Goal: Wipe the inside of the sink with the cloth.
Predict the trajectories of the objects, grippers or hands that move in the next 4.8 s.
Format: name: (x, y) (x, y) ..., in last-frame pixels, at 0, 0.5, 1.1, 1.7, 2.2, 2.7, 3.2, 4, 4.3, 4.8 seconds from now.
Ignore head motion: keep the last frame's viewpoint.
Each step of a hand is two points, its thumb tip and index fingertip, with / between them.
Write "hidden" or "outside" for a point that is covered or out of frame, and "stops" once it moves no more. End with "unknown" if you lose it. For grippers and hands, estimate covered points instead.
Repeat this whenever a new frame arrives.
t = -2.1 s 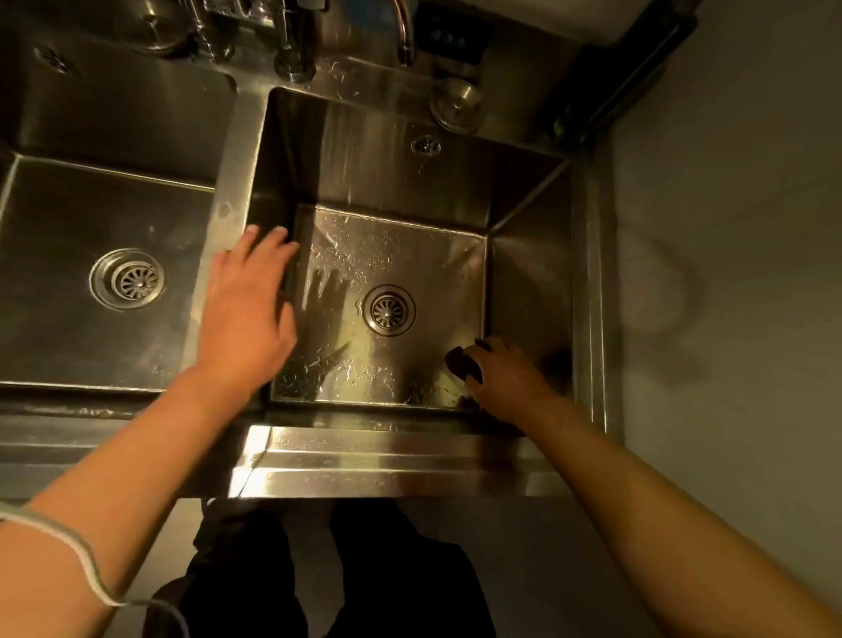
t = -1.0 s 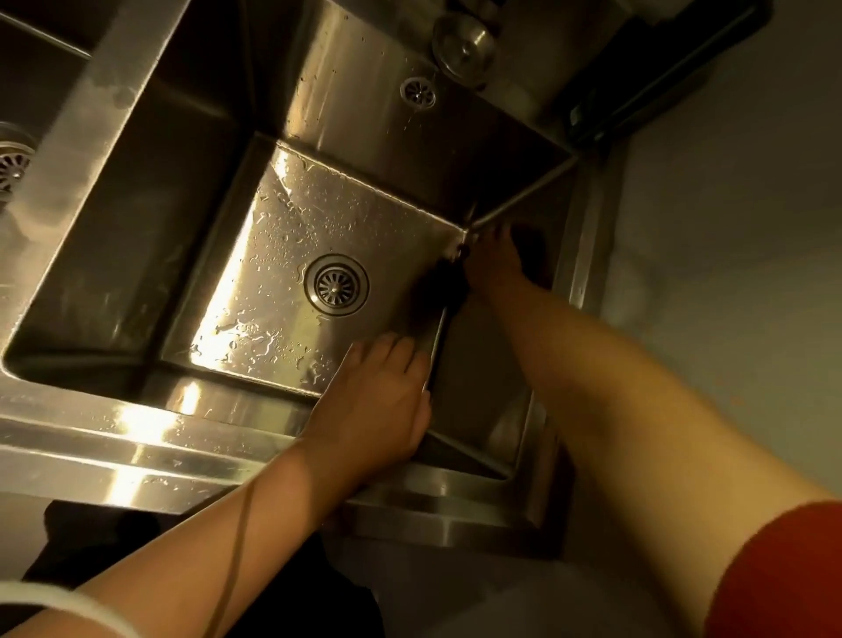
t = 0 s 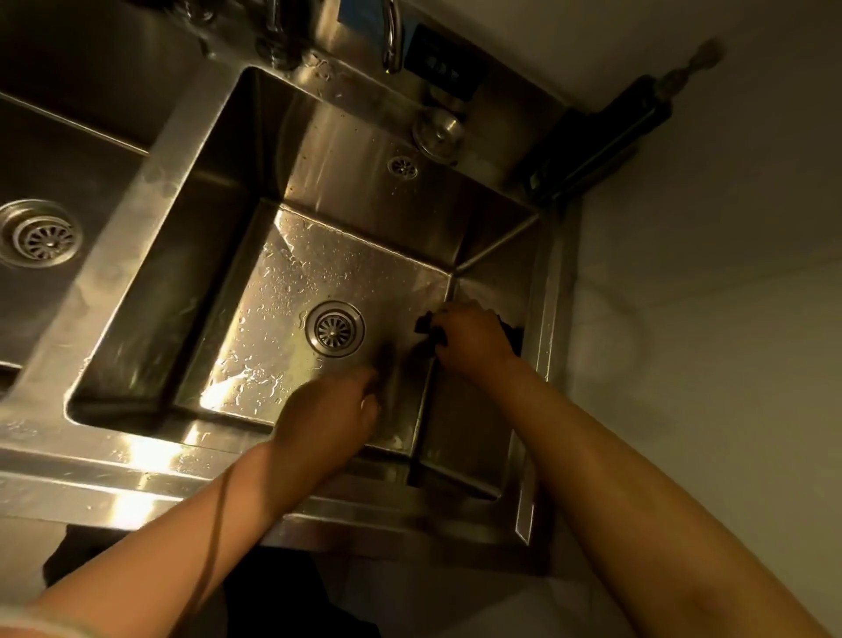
dark reddish-brown cloth: (434, 329) (353, 304) (338, 265) (321, 136) (406, 183) (346, 181) (396, 232) (299, 227) (293, 233) (246, 370)
left hand: (373, 392)/(380, 384) (330, 319)/(338, 294) (264, 255)/(273, 214) (223, 216)/(193, 132) (226, 233)/(215, 143) (227, 229)/(215, 145) (229, 230)/(219, 153) (225, 235)/(221, 171) stops
right hand: (439, 343)/(432, 334) (352, 306)/(350, 282) (313, 277)/(341, 235) (282, 174)/(271, 172) (409, 220)/(392, 208) (337, 215)/(321, 206) (397, 261)/(387, 253) (305, 240)/(320, 215) (278, 252)/(297, 217) (250, 425)/(226, 408)

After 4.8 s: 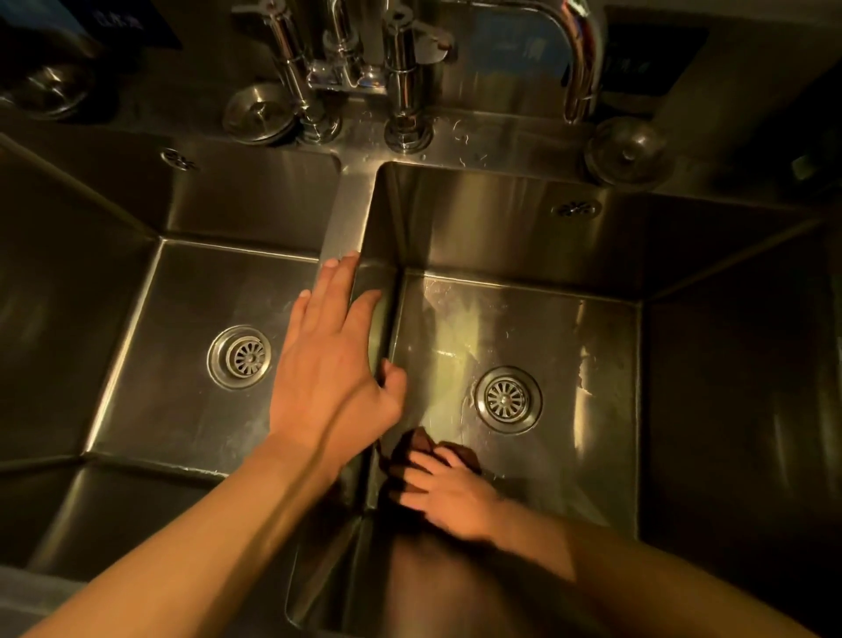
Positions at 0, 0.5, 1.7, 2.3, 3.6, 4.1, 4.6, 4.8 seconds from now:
dark reddish-brown cloth: (424, 460) (499, 312) (472, 312) (559, 440) (481, 298) (403, 414) (476, 371) (533, 307)
right hand: (439, 527)/(412, 506) (507, 318)/(501, 285) (482, 335)/(467, 297) (567, 481)/(545, 429) (477, 305)/(485, 291) (401, 450)/(401, 422) (485, 394)/(473, 364) (537, 329)/(532, 296)

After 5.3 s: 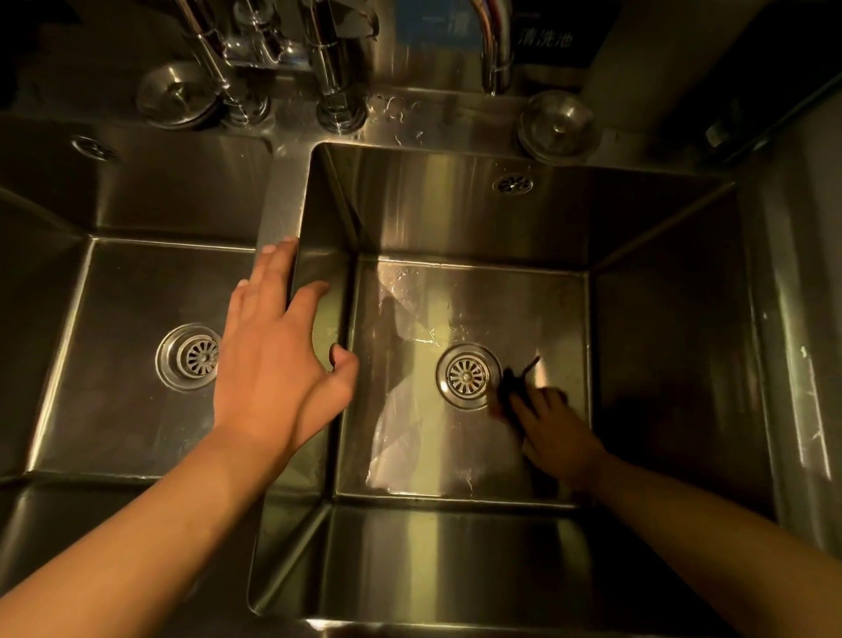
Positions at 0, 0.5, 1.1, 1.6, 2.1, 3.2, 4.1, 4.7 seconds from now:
dark reddish-brown cloth: (518, 397) (367, 409) (409, 317) (380, 347) (376, 444) (395, 453) (550, 360) (369, 370)
right hand: (527, 440)/(514, 391) (391, 424)/(373, 414) (428, 313)/(403, 302) (352, 392)/(359, 336) (397, 493)/(373, 470) (423, 494)/(393, 466) (539, 399)/(547, 357) (377, 405)/(358, 391)

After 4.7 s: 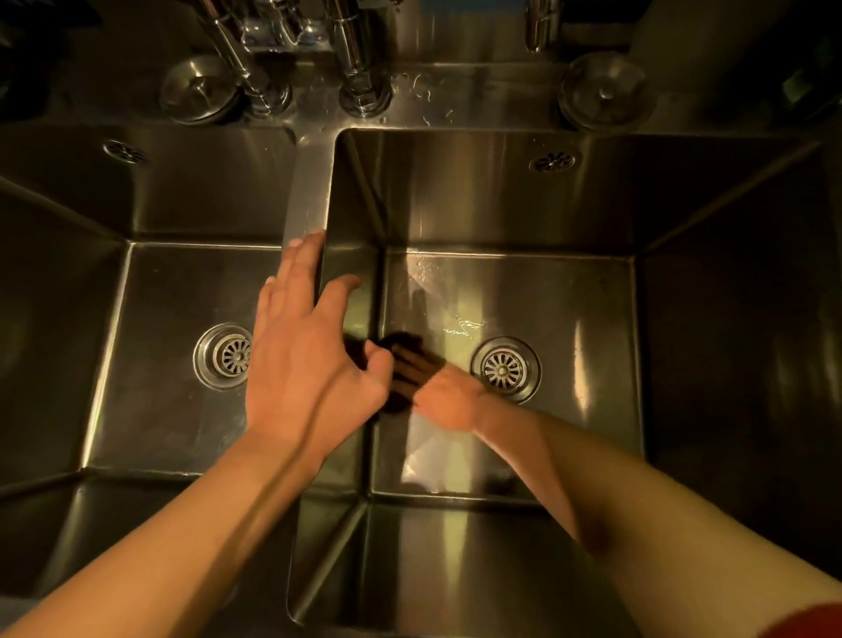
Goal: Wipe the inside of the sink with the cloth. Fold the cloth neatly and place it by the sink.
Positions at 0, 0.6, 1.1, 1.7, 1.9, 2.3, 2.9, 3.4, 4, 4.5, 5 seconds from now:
dark reddish-brown cloth: (401, 366) (479, 282) (560, 399) (446, 285) (558, 289) (459, 445) (549, 282) (569, 401) (553, 399) (412, 239) hidden
left hand: (377, 349)/(357, 288) (374, 348)/(360, 286) (375, 349)/(356, 289) (375, 350)/(359, 292) (377, 347)/(361, 287) (376, 348)/(358, 286) (375, 347)/(358, 284) (375, 346)/(354, 287) (359, 363)/(339, 278) outside unknown
right hand: (411, 401)/(391, 387) (479, 302)/(472, 279) (574, 456)/(546, 412) (440, 326)/(437, 286) (539, 329)/(549, 288) (477, 492)/(442, 449) (533, 314)/(543, 281) (556, 410)/(558, 378) (533, 414)/(545, 377) (395, 327)/(414, 151) unknown

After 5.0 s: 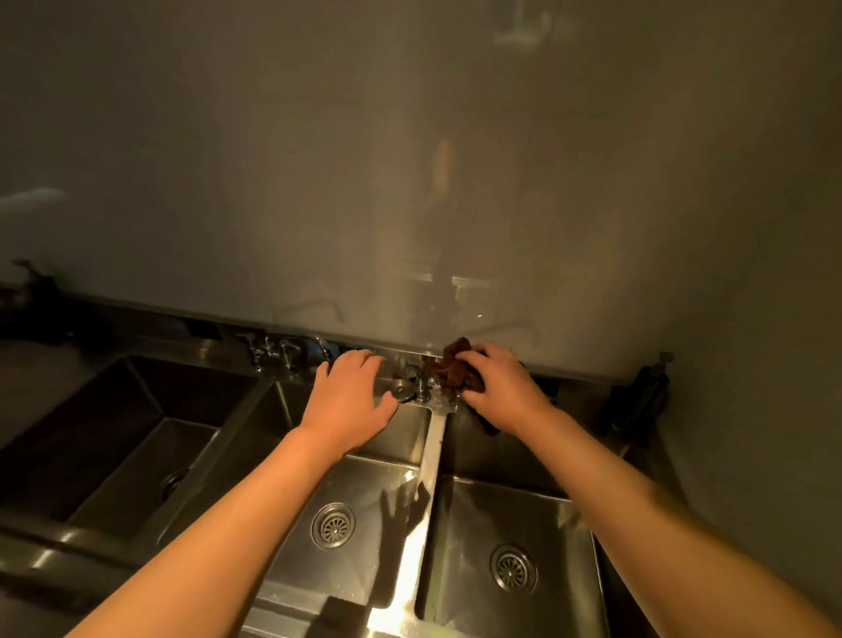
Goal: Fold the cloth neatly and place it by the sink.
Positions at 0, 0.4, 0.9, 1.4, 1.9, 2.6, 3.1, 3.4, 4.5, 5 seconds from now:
dark reddish-brown cloth: (457, 371) (355, 344) (120, 351) outside outside outside outside outside outside outside
left hand: (392, 390)/(383, 355) (289, 390)/(274, 346) outside outside outside outside outside outside outside outside
right hand: (462, 392)/(456, 353) (365, 362)/(352, 324) (128, 373)/(112, 331) outside outside outside outside outside outside outside/(1, 406)

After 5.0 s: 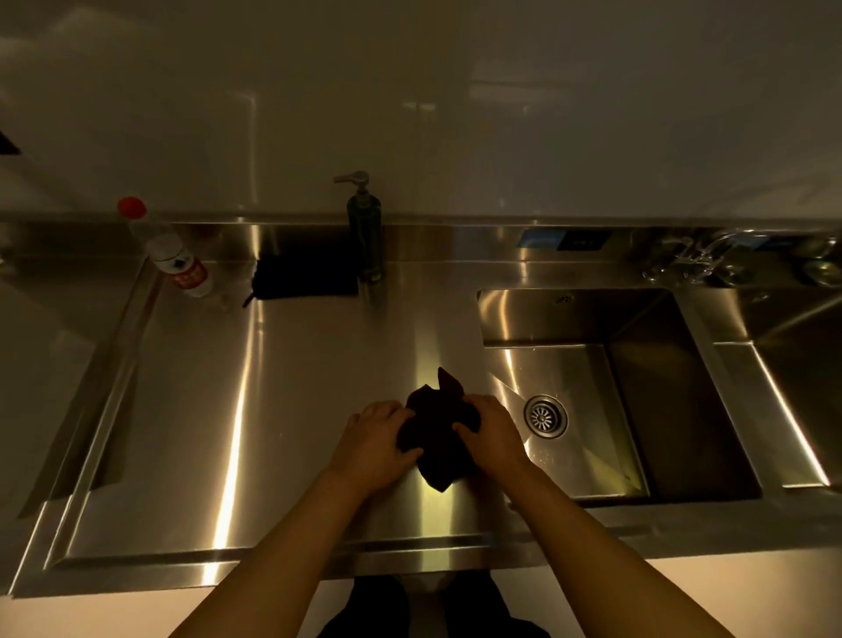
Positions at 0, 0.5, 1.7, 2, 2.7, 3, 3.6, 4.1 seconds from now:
dark reddish-brown cloth: (439, 429) (441, 430) (414, 387) (387, 373) (401, 407) (403, 410) (398, 398) (388, 371)
left hand: (420, 449)/(414, 411) (384, 446)/(377, 434) (403, 393)/(402, 377) (351, 373)/(352, 374) (369, 403)/(365, 409) (392, 354)/(385, 351) (381, 327)/(380, 331) (349, 325)/(345, 317)
right hand: (457, 423)/(459, 401) (485, 364)/(478, 360) (431, 368)/(432, 359) (466, 327)/(460, 317) (457, 380)/(457, 365) (448, 357)/(449, 341) (466, 315)/(465, 315) (469, 319)/(468, 312)

